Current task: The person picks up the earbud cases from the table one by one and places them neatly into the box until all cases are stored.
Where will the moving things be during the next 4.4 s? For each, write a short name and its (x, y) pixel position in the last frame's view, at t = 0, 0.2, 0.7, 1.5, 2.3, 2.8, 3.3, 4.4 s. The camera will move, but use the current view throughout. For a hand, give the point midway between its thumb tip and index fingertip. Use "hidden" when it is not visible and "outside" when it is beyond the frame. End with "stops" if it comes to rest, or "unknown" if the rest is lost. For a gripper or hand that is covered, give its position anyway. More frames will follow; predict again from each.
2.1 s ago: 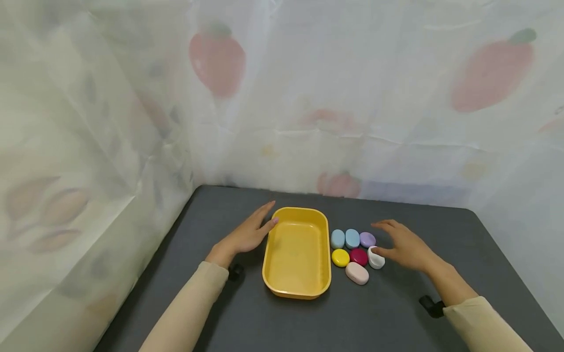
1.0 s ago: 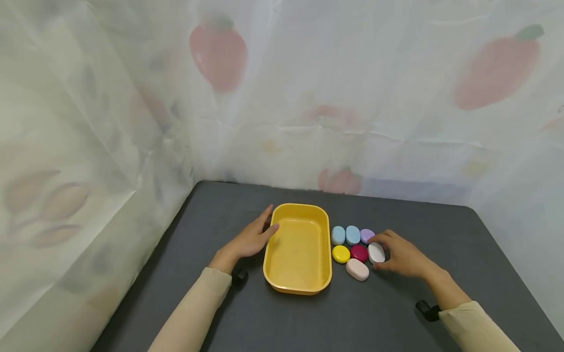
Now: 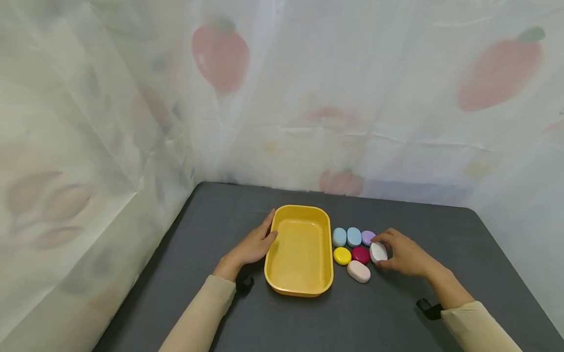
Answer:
white earbud case: (378, 252) (379, 250) (377, 247) (370, 239) (356, 230) (349, 227) (340, 227) (328, 225)
right hand: (369, 255) (369, 252) (368, 249) (360, 241) (346, 232) (338, 230) (330, 229) (317, 227)

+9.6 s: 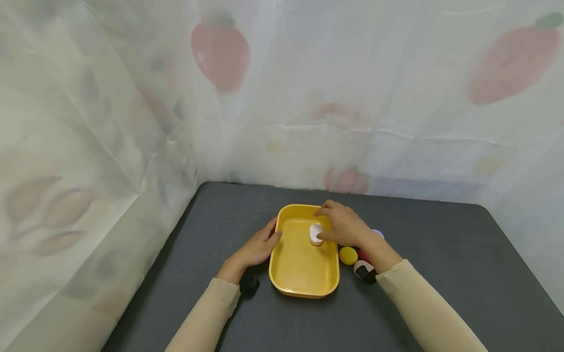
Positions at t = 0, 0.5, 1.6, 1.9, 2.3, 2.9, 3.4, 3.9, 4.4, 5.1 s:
right hand: (309, 227) (313, 226) (327, 227) (330, 229) (338, 235) (347, 244) (350, 250) (353, 257) (355, 263) (356, 272)

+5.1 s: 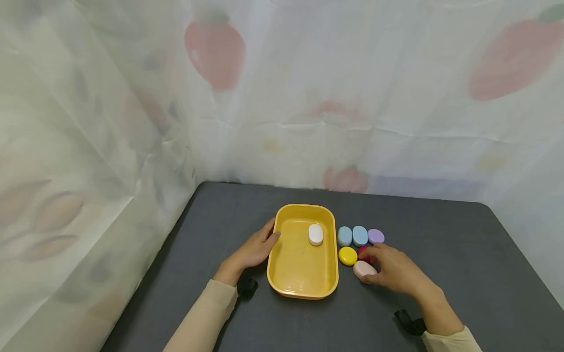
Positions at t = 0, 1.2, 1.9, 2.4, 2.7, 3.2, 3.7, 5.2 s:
pale pink earbud case: (366, 272) (365, 271) (367, 265) (367, 261) (367, 259) (367, 256) (366, 252) (363, 239)
right hand: (355, 272) (357, 273) (357, 267) (356, 262) (357, 260) (357, 257) (357, 253) (352, 241)

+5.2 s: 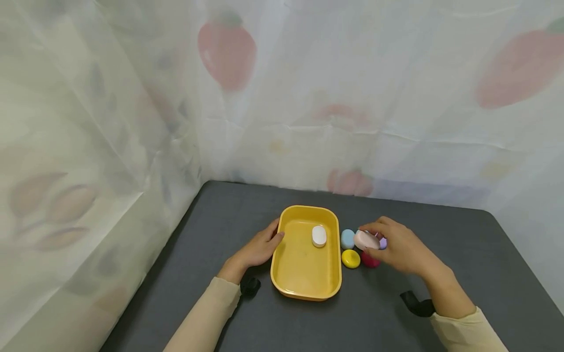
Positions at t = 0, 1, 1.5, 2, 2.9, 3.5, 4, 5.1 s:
pale pink earbud case: (367, 242) (353, 237) (349, 233) (343, 233) (332, 236) (328, 239) (325, 242) (320, 248)
right hand: (356, 243) (344, 238) (338, 236) (332, 235) (322, 238) (318, 242) (315, 244) (310, 251)

